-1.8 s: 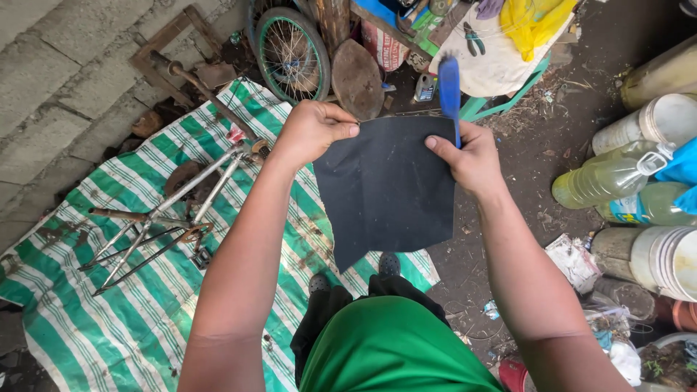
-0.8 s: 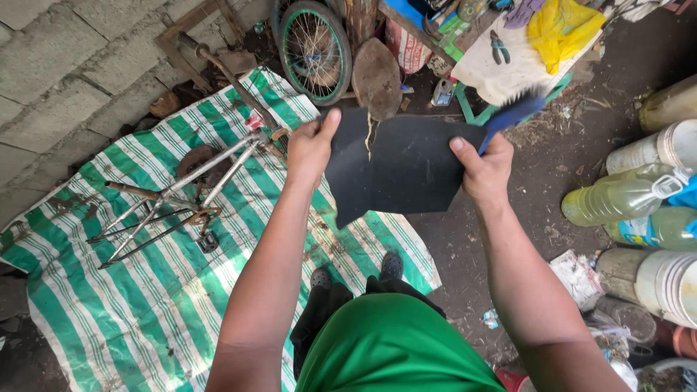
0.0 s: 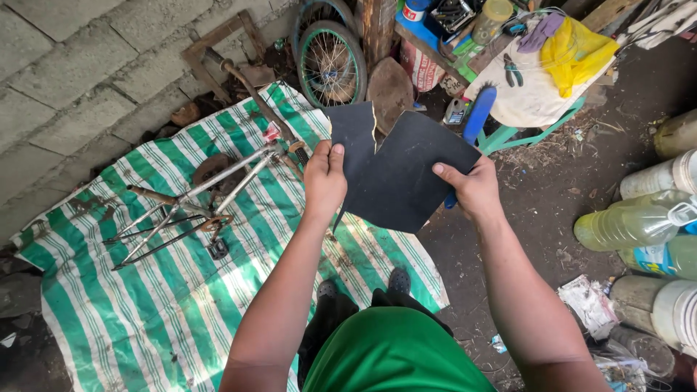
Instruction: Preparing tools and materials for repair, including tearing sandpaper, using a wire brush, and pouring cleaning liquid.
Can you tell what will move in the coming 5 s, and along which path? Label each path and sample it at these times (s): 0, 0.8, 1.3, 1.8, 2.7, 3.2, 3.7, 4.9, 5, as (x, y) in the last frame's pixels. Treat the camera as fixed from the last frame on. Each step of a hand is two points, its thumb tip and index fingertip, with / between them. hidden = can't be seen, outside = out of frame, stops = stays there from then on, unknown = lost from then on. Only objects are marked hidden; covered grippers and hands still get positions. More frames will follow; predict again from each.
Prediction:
large black sandpaper sheet: (408, 172) (401, 168) (418, 168) (414, 184) (431, 162) (496, 184) (487, 202) (522, 59) (522, 59)
blue wire brush: (476, 120) (498, 131) (519, 148) (486, 152) (496, 161) (551, 186) (532, 204) (573, 47) (569, 58)
small black sandpaper piece: hidden hidden hidden hidden (329, 181) (288, 223) (317, 220) (431, 106) (440, 103)
left hand: (334, 149)/(342, 155) (342, 140)/(343, 153) (354, 142)/(350, 159) (366, 187)/(355, 200) (328, 187)/(324, 190) (288, 221)/(282, 225) (322, 214)/(305, 213) (429, 102)/(425, 107) (439, 99)/(434, 103)
right hand: (432, 163)/(443, 155) (446, 158)/(455, 157) (465, 169)/(474, 174) (437, 171)/(448, 177) (442, 179)/(451, 177) (513, 185)/(518, 189) (514, 198)/(511, 203) (559, 60)/(565, 59) (555, 69)/(563, 72)

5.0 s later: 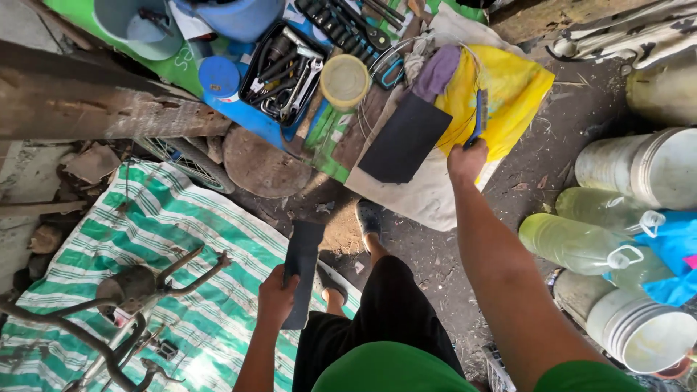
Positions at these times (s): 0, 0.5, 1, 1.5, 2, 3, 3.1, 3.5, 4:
blue wire brush: (478, 120) (463, 134) stops
small black sandpaper piece: (301, 274) (362, 211) (311, 287) outside outside outside outside outside outside
left hand: (295, 276)/(295, 271) (356, 218)/(351, 201) (302, 272)/(299, 256) outside/(215, 377) outside outside outside outside outside
right hand: (459, 142)/(473, 137) (407, 148)/(390, 148) (324, 222)/(321, 210) (248, 367)/(250, 356) outside outside outside outside outside/(264, 388)

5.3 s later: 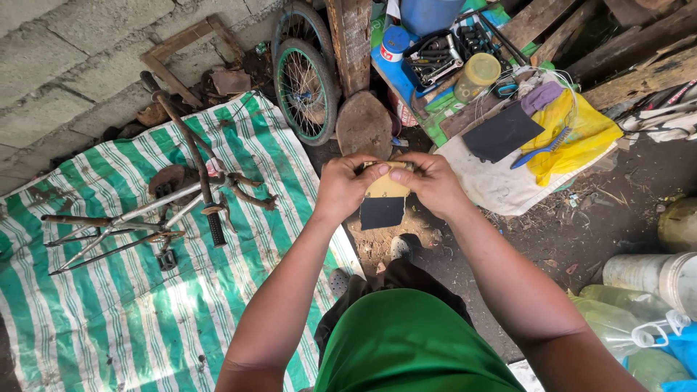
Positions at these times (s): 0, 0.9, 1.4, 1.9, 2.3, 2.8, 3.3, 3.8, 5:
small black sandpaper piece: (384, 196) (388, 190) (389, 190) (390, 192) (387, 199) (391, 198) (421, 197) (453, 190) (417, 163)
left hand: (384, 165)/(385, 163) (394, 188)/(388, 175) (385, 184)/(391, 176) (390, 187)/(385, 170) (392, 191)/(390, 180) (387, 186)/(386, 184) (418, 184)/(419, 184) (450, 177)/(445, 182) (404, 173)/(430, 142)
right hand: (390, 172)/(391, 163) (396, 181)/(397, 164) (425, 186)/(393, 162) (396, 193)/(399, 183) (392, 192)/(391, 189) (392, 195)/(395, 197) (425, 189)/(422, 198) (461, 184)/(458, 188) (456, 165)/(459, 139)

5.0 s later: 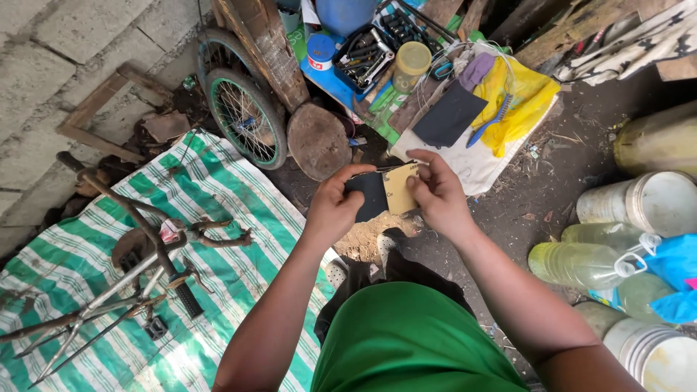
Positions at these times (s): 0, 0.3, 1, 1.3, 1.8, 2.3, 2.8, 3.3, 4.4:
small black sandpaper piece: (372, 194) (375, 207) (354, 223) (357, 229) (389, 181) (400, 122) (402, 159) (449, 175) (552, 303)
small tan-backed sandpaper piece: hidden hidden (389, 229) (385, 234) (421, 195) (513, 133) (460, 167) (467, 159) (467, 159)
left hand: (362, 210)/(379, 173) (355, 207)/(387, 177) (369, 219)/(374, 210) (375, 214)/(375, 205) (396, 173)/(391, 164) (403, 110)/(392, 114) (400, 155)/(398, 139) (445, 156)/(450, 156) (582, 294)/(566, 293)
right hand: (412, 184)/(408, 157) (404, 205)/(394, 176) (375, 225)/(379, 221) (376, 226)/(379, 226) (414, 195)/(422, 183) (512, 128)/(522, 122) (468, 164)/(478, 165) (467, 169)/(458, 168) (556, 309)/(536, 301)

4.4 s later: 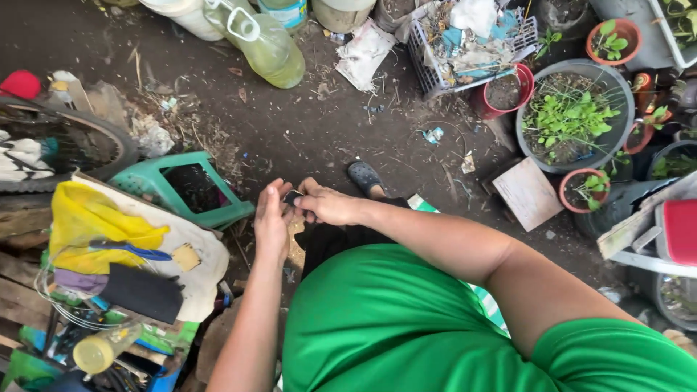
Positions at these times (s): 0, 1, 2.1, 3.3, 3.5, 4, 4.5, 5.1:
small black sandpaper piece: (291, 199) (332, 295) (264, 101) outside outside outside outside outside
left hand: (267, 187)/(277, 180) (315, 303)/(309, 294) (293, 279)/(290, 281) (71, 73)/(74, 70) outside outside outside/(139, 2) outside/(139, 3)
right hand: (293, 201)/(297, 202) (338, 298)/(333, 290) (257, 99)/(258, 104) outside outside outside outside outside

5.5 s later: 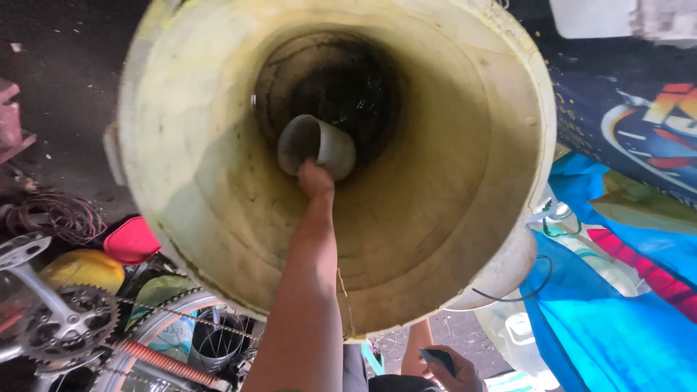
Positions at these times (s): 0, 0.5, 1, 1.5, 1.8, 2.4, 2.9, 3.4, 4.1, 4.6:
small black sandpaper piece: (440, 360) outside outside outside outside outside outside outside hidden hidden
white plastic dipper cup: (317, 149) (304, 164) outside outside outside outside outside outside (569, 391) (559, 374)
clear greenish plastic jug with white handle: (523, 346) (523, 346) (523, 346) (523, 346) (523, 346) (523, 346) (523, 346) (523, 346) (523, 346) (538, 346)
left hand: (318, 168)/(320, 168) (275, 206)/(282, 213) outside outside outside outside outside outside (529, 383)/(540, 359) (521, 373)/(525, 365)
right hand: (432, 358)/(424, 354) outside outside outside outside outside outside outside outside/(566, 391) (556, 387)/(562, 368)

